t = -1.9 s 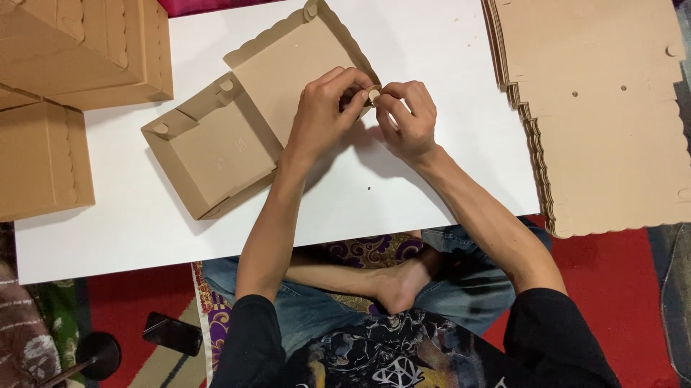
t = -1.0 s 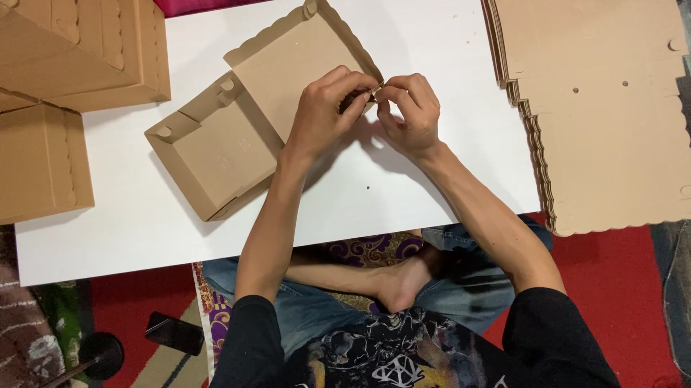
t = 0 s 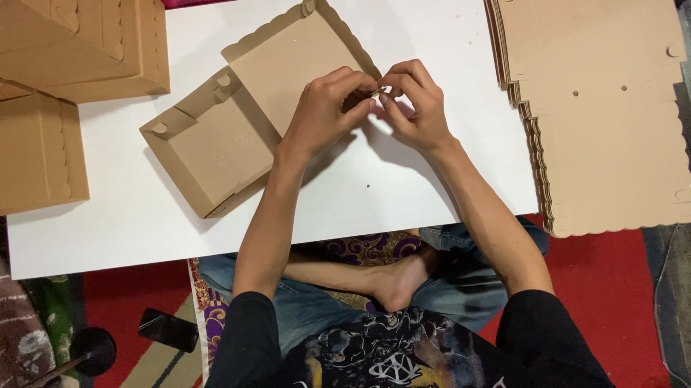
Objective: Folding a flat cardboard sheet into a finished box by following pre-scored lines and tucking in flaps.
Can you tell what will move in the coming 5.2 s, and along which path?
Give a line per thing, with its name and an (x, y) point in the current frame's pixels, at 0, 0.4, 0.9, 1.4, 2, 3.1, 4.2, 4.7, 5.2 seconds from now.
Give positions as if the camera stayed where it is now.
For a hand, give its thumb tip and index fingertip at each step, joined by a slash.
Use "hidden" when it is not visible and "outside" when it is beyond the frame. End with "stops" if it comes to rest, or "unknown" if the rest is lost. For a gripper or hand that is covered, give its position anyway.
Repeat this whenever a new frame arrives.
brown cardboard box with scalloped lid: (258, 109) (255, 112) (253, 111) (263, 107) (286, 108) (340, 102) (342, 93) (339, 96) (335, 84)
left hand: (372, 106)/(375, 94) (361, 117)/(367, 106) (357, 120)/(362, 115) (355, 96)/(358, 87) (243, 52)/(241, 55) (278, 64)/(282, 70) (280, 81)/(276, 56) (284, 79)/(271, 50) (282, 71)/(272, 53)
right hand: (383, 98)/(377, 90) (376, 105)/(370, 98) (367, 117)/(363, 110) (378, 98)/(373, 96) (356, 116)/(345, 93) (397, 45)/(394, 71) (391, 69)/(392, 39) (390, 73)/(387, 44) (398, 67)/(394, 30)

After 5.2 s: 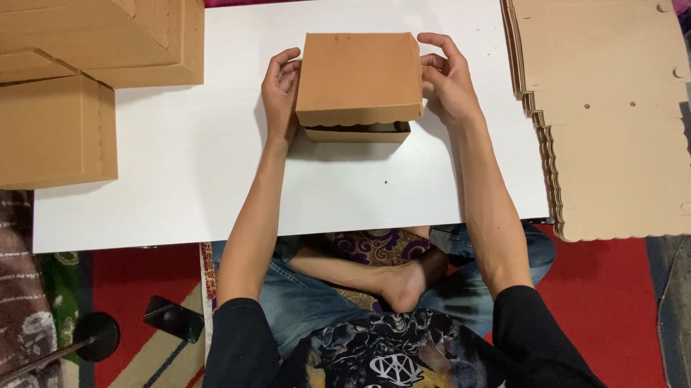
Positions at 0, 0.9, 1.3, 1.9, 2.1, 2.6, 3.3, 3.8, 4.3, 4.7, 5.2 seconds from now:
brown cardboard box with scalloped lid: (358, 86) (358, 61) (358, 60) (376, 83) (384, 83) (386, 93) (175, 171) outside outside outside outside
left hand: (309, 70)/(300, 52) (316, 76)/(303, 41) (320, 84)/(306, 42) (345, 110)/(352, 69) (353, 111)/(357, 70) (372, 76)/(357, 35) (158, 191)/(115, 152) outside outside outside outside
right hand: (421, 74)/(419, 38) (409, 72)/(405, 41) (403, 80)/(403, 42) (391, 78)/(390, 55) (374, 105)/(375, 63) (402, 86)/(391, 49) (245, 135)/(250, 78) outside outside outside outside

